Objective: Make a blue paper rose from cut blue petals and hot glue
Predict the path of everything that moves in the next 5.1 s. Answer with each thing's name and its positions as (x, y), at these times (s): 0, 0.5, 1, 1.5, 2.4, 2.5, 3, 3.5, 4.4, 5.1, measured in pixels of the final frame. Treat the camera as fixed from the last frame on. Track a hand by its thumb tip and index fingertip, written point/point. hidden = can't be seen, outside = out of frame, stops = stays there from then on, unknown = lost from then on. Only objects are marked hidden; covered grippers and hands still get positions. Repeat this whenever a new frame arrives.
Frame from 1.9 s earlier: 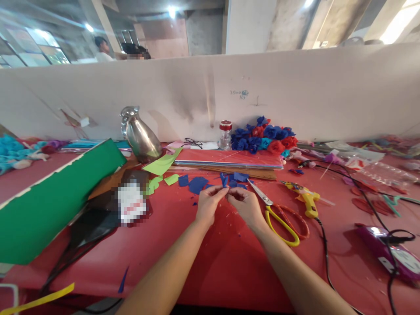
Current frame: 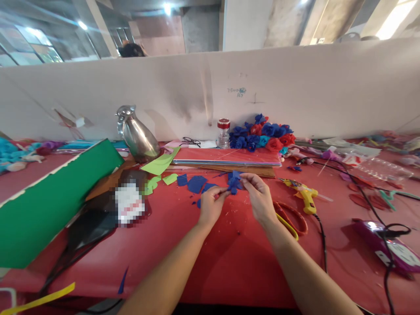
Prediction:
left hand: (230, 192)/(232, 192) (229, 189)/(232, 188) (230, 191)/(230, 189) (230, 190)/(231, 188) (230, 191)/(231, 191) (230, 191)/(231, 191) (231, 191)/(233, 193) (234, 192)/(236, 198) (232, 192)/(235, 193) (220, 184)/(222, 187)
right hand: (242, 180)/(240, 177) (228, 189)/(233, 184) (236, 184)/(238, 181) (232, 186)/(236, 183) (233, 184)/(234, 185) (232, 186)/(233, 186) (229, 188)/(231, 187) (231, 190)/(232, 190) (227, 189)/(227, 189) (224, 194)/(227, 202)

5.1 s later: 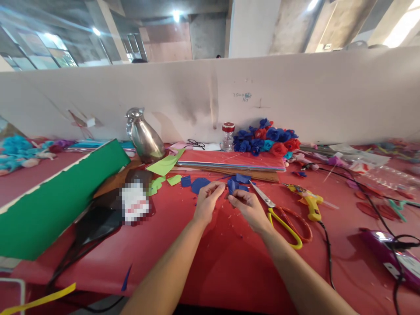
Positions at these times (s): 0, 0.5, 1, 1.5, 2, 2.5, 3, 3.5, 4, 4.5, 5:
blue paper rosebud on a stem: (232, 187) (231, 188) (230, 189) (229, 188) (227, 188) (231, 185) (224, 181) (214, 176) (232, 183) (233, 185) (237, 188)
left hand: (225, 186)/(226, 189) (223, 186)/(223, 190) (227, 187)/(226, 192) (222, 183)/(221, 197) (222, 187)/(223, 192) (229, 189)/(229, 194) (228, 191)/(224, 193) (219, 182)/(217, 185) (230, 190)/(229, 192) (228, 190)/(229, 190) (233, 196)/(235, 199)
right hand: (228, 197)/(231, 205) (228, 197)/(231, 204) (227, 198)/(229, 204) (226, 197)/(230, 205) (226, 198)/(228, 205) (228, 194)/(228, 201) (227, 193)/(230, 204) (266, 177)/(261, 183) (232, 194)/(233, 176) (258, 177)/(257, 176) (244, 185)/(240, 191)

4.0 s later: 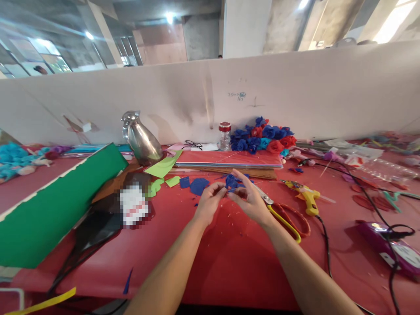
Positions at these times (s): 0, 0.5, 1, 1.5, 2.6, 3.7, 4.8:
blue paper rosebud on a stem: (230, 182) (231, 183) (235, 186) (236, 190) (232, 184) (194, 172) hidden
blue paper petal: hidden hidden hidden hidden hidden (213, 192) (219, 184)
left hand: (228, 189)/(227, 191) (226, 188)/(227, 189) (232, 194)/(234, 198) (232, 198)/(238, 201) (230, 190)/(228, 195) (198, 177)/(198, 181) unknown
right hand: (230, 192)/(231, 175) (255, 175)/(254, 174) (241, 183)/(239, 189) (240, 196)/(239, 197) (236, 184)/(234, 187) (227, 199)/(224, 196) (225, 188)/(225, 189)

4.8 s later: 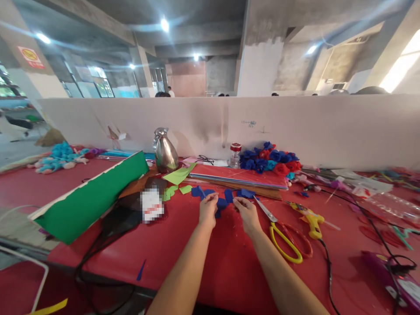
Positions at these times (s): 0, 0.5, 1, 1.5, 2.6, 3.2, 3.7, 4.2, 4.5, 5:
blue paper rosebud on a stem: hidden (209, 191) (209, 191) (208, 190) (209, 191) (215, 193) (215, 193) (216, 194) (217, 194) (220, 195)
right hand: (234, 199)/(233, 201) (231, 201)/(231, 202) (232, 203)/(231, 204) (231, 203)/(230, 204) (230, 203)/(230, 205) (230, 205)/(228, 206) (230, 205)/(228, 206) (231, 206)/(229, 208) stops

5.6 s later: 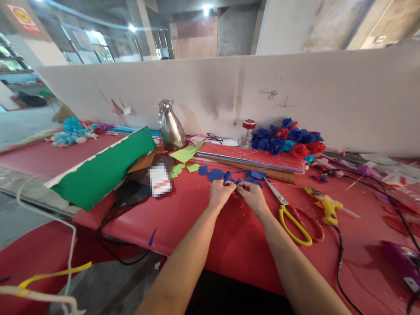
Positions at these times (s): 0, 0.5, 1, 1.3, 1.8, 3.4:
blue paper rosebud on a stem: (228, 176) (226, 174) (221, 172) (222, 174) (216, 173) (228, 173)
blue paper petal: (239, 182) (240, 181) (238, 181) (239, 181) (236, 181) (239, 192)
left hand: (231, 185)/(231, 190) (236, 184)/(237, 186) (236, 181)/(235, 184) (237, 182)/(235, 183) (232, 179)/(229, 182) (243, 187)/(237, 188)
right hand: (236, 187)/(235, 190) (239, 186)/(237, 187) (238, 183)/(237, 186) (237, 183)/(236, 186) (240, 182)/(239, 184) (318, 201)/(327, 201)

